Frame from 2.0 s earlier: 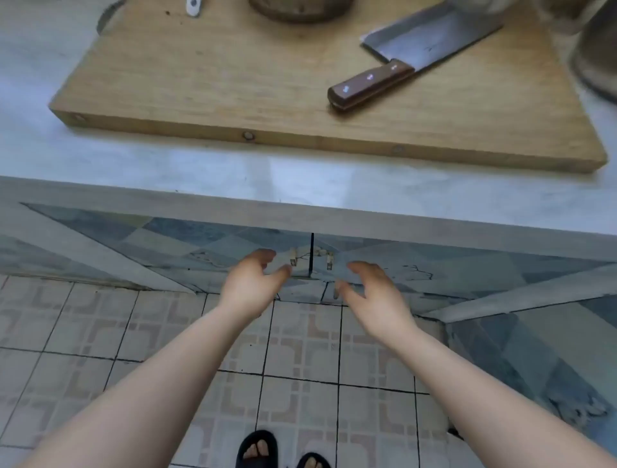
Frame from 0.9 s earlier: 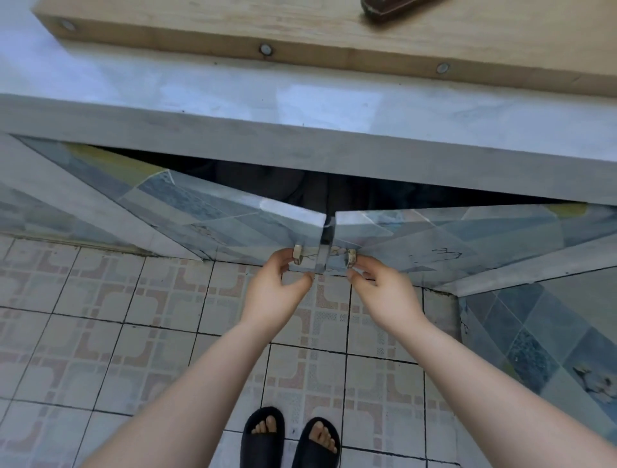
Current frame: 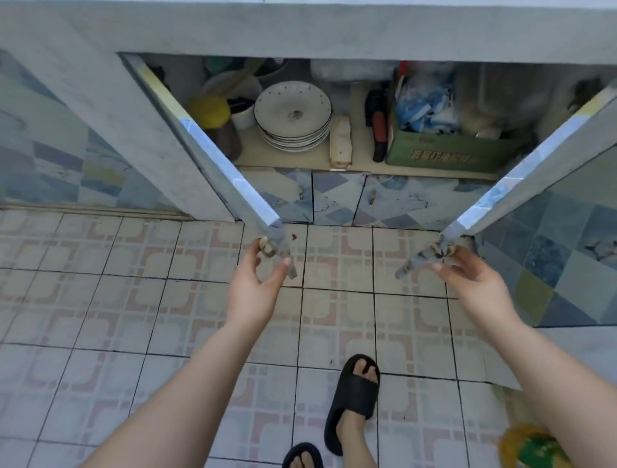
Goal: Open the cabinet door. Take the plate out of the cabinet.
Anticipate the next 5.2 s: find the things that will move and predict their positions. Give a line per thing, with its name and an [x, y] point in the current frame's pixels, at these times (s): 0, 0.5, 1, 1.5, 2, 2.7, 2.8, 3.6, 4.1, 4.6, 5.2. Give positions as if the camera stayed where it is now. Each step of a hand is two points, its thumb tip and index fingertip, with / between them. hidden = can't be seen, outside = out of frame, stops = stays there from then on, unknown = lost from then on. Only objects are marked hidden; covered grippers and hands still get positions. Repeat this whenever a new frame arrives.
blue patterned cabinet door: [208, 162] [182, 187] [150, 185] stops
blue patterned cabinet door: [516, 188] [539, 218] [552, 207] stops
left hand: [288, 256]/[268, 237] [216, 283]/[206, 274] [219, 306]/[182, 299] [298, 277]/[256, 251] [289, 193]/[249, 174] [288, 166]/[267, 164] [285, 169]/[264, 166] [277, 132]/[262, 127] [279, 127]/[270, 121] [277, 131]/[273, 121] [277, 130]/[264, 113]
right hand: [434, 261]/[445, 243] [511, 312]/[516, 295] [518, 334]/[538, 316] [409, 296]/[416, 268] [353, 187]/[369, 169] [333, 158]/[344, 145] [332, 159]/[343, 145] [318, 125]/[327, 114] [313, 121]/[322, 111] [318, 123]/[322, 112] [318, 124]/[325, 111]

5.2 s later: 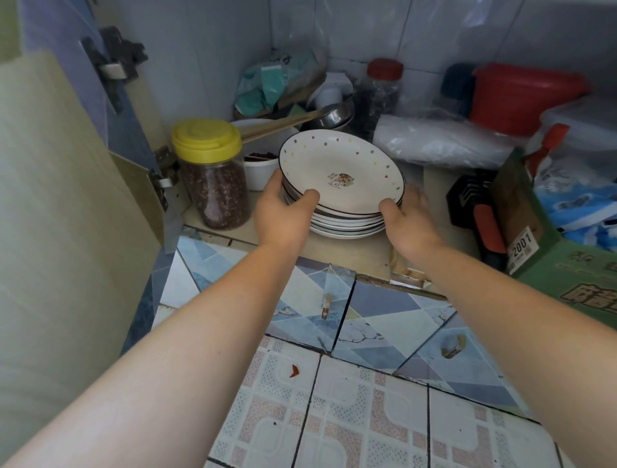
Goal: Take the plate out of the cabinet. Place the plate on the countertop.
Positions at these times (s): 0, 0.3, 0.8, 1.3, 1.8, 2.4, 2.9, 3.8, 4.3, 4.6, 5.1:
white dotted plate with dark rim: [341, 173] [341, 174] [335, 177] [343, 177] [376, 205] [490, 219] hidden hidden hidden hidden hidden
left hand: [313, 191]/[297, 160] [312, 194]/[296, 165] [309, 192]/[299, 167] [307, 199]/[290, 169] [326, 249]/[307, 205] [421, 320]/[321, 159] unknown
right hand: [383, 200]/[395, 185] [384, 198]/[392, 185] [383, 197]/[389, 188] [394, 202]/[396, 189] [439, 248]/[462, 208] outside unknown

